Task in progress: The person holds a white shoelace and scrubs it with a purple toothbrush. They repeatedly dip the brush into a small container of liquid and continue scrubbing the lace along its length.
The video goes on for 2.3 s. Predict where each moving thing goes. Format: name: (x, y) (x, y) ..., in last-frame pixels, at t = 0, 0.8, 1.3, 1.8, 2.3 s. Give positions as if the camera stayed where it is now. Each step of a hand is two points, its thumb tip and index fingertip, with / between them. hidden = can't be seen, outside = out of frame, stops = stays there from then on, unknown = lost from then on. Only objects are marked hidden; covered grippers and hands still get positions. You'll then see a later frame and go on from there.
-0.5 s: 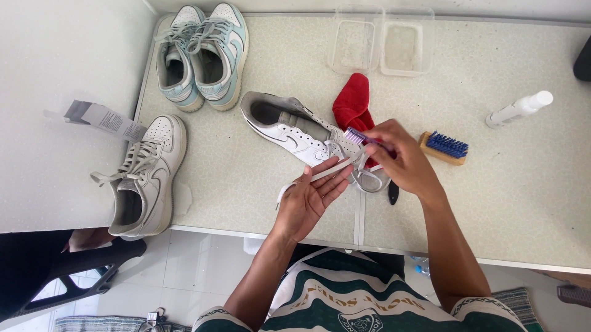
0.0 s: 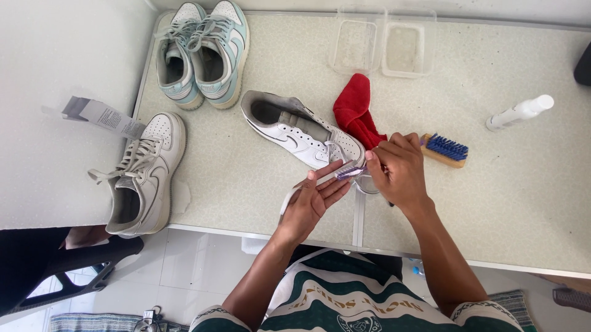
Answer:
purple toothbrush: (361, 169) (360, 166) (377, 161) (367, 167) (371, 161)
right hand: (363, 150)/(374, 171) (366, 146)/(375, 151) (383, 140)/(383, 145) (369, 148)/(373, 151) (373, 145)/(379, 146)

